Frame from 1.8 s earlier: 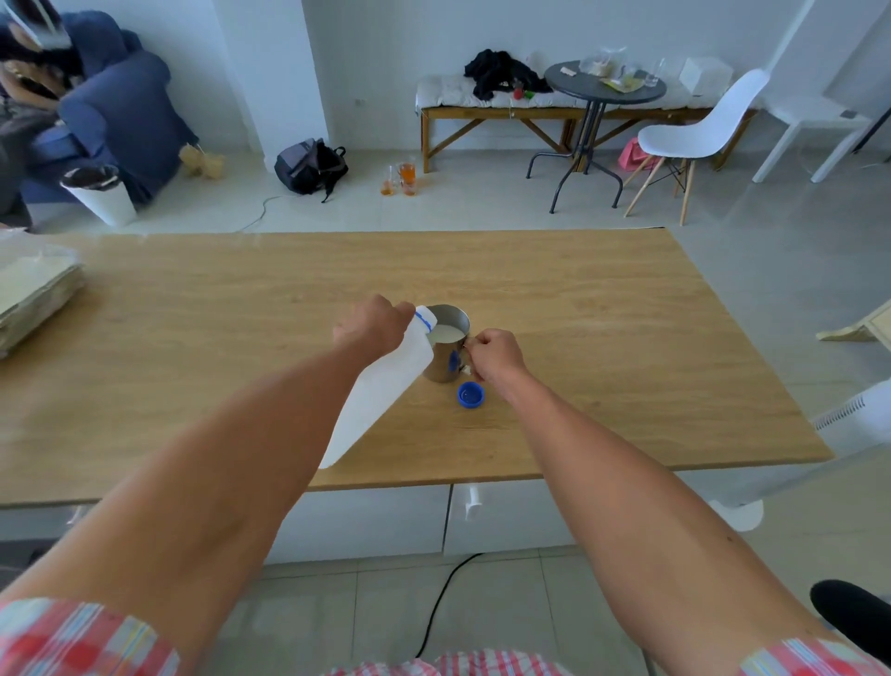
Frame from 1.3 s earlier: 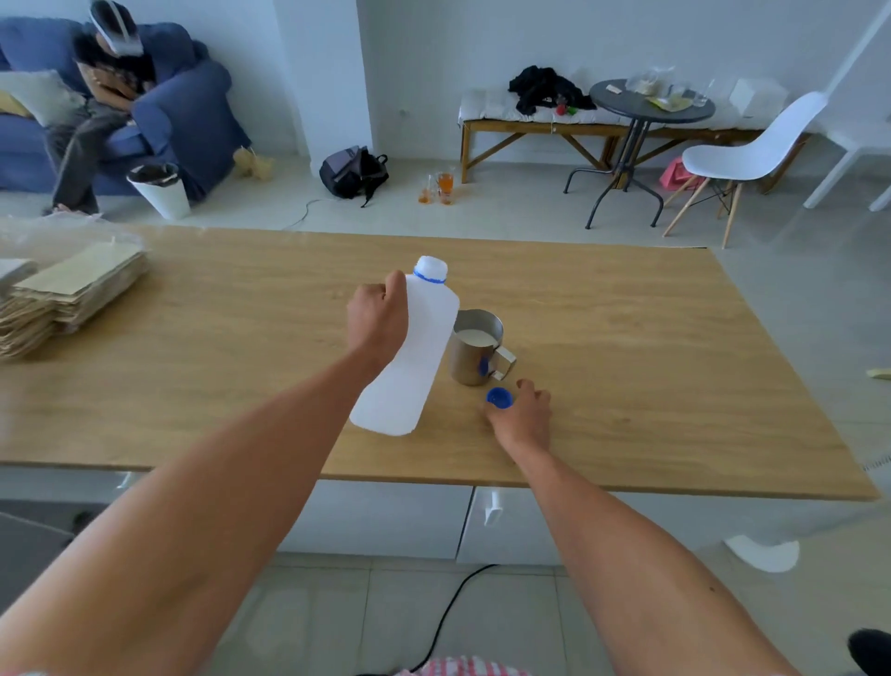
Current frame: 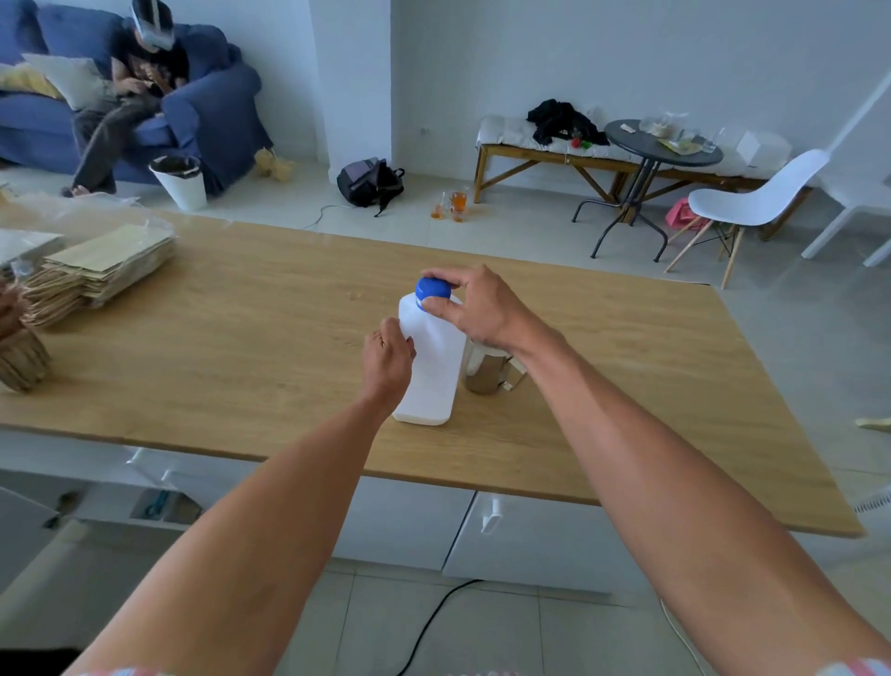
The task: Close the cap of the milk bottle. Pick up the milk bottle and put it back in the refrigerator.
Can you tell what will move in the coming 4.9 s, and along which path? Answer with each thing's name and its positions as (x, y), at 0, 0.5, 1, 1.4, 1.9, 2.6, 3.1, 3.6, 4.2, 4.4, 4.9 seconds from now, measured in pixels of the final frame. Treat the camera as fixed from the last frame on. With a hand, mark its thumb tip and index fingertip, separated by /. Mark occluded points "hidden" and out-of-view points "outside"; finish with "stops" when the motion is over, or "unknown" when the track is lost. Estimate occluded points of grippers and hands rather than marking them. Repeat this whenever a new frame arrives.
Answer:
white plastic milk bottle: (430, 357) (431, 361) (433, 359) (432, 359) (430, 359) (421, 358) (431, 357) (345, 418) outside hidden hidden
blue bottle cap: (433, 290) (430, 302) (431, 289) (429, 288) (426, 286) (424, 281) (425, 275) (298, 330) outside hidden hidden
left hand: (398, 329)/(394, 348) (394, 333)/(395, 349) (392, 331)/(391, 349) (390, 335)/(392, 350) (387, 335)/(394, 351) (385, 318)/(383, 352) (392, 320)/(394, 353) (274, 375)/(310, 442) unknown
right hand: (427, 303)/(425, 277) (415, 280)/(448, 277) (406, 293)/(445, 286) (409, 282)/(451, 300) (407, 280)/(448, 302) (469, 366)/(447, 384) (462, 361)/(430, 373) (382, 401)/(353, 429) outside outside unknown

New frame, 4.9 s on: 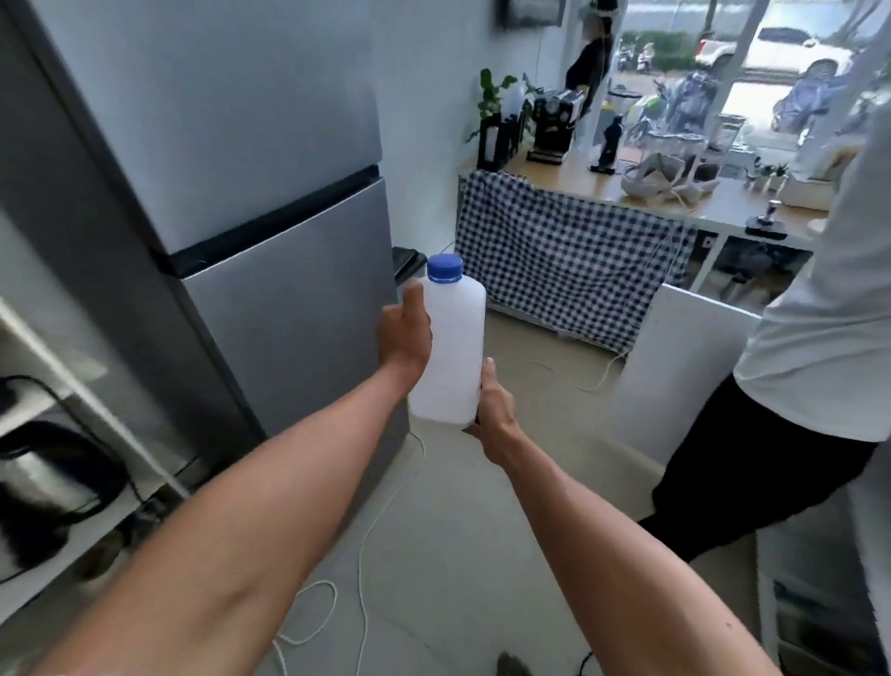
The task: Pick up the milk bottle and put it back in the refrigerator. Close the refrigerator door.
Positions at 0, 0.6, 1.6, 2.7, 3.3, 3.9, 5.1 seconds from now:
white plastic milk bottle: (448, 344) (301, 321) (204, 336) (286, 375) (382, 352) (422, 363) hidden
blue bottle cap: (444, 266) (261, 248) (151, 266) (260, 310) (340, 324) (397, 333) hidden
gray lower refrigerator door: (303, 342) (303, 342) (327, 327) (365, 345) (431, 310) (440, 288) (403, 330)
left hand: (415, 283)/(423, 328) (245, 269)/(273, 310) (131, 298)/(156, 336) (237, 333)/(268, 359) (335, 349)/(358, 340) (393, 356)/(405, 355) (350, 315)/(360, 325)
right hand: (487, 359)/(458, 380) (334, 320)/(316, 353) (203, 236)/(205, 252) (357, 256)/(362, 262) (469, 231)/(475, 237) (480, 232)/(489, 227) (416, 255)/(422, 255)

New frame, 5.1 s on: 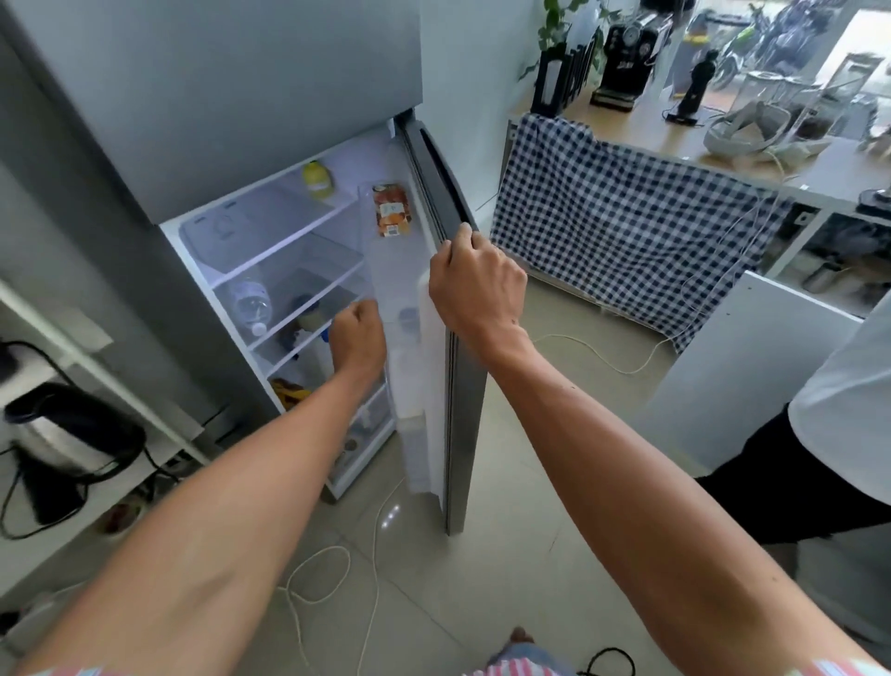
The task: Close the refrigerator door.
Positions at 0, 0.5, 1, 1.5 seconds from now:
gray lower refrigerator door: (434, 328) (385, 318) (386, 291) (378, 283)
left hand: (371, 307)/(382, 322) (272, 286)/(295, 305) (224, 256)/(190, 254) (269, 258)/(211, 234)
right hand: (457, 243)/(464, 240) (378, 230)/(379, 202) (324, 244)/(322, 204) (301, 243)/(289, 193)

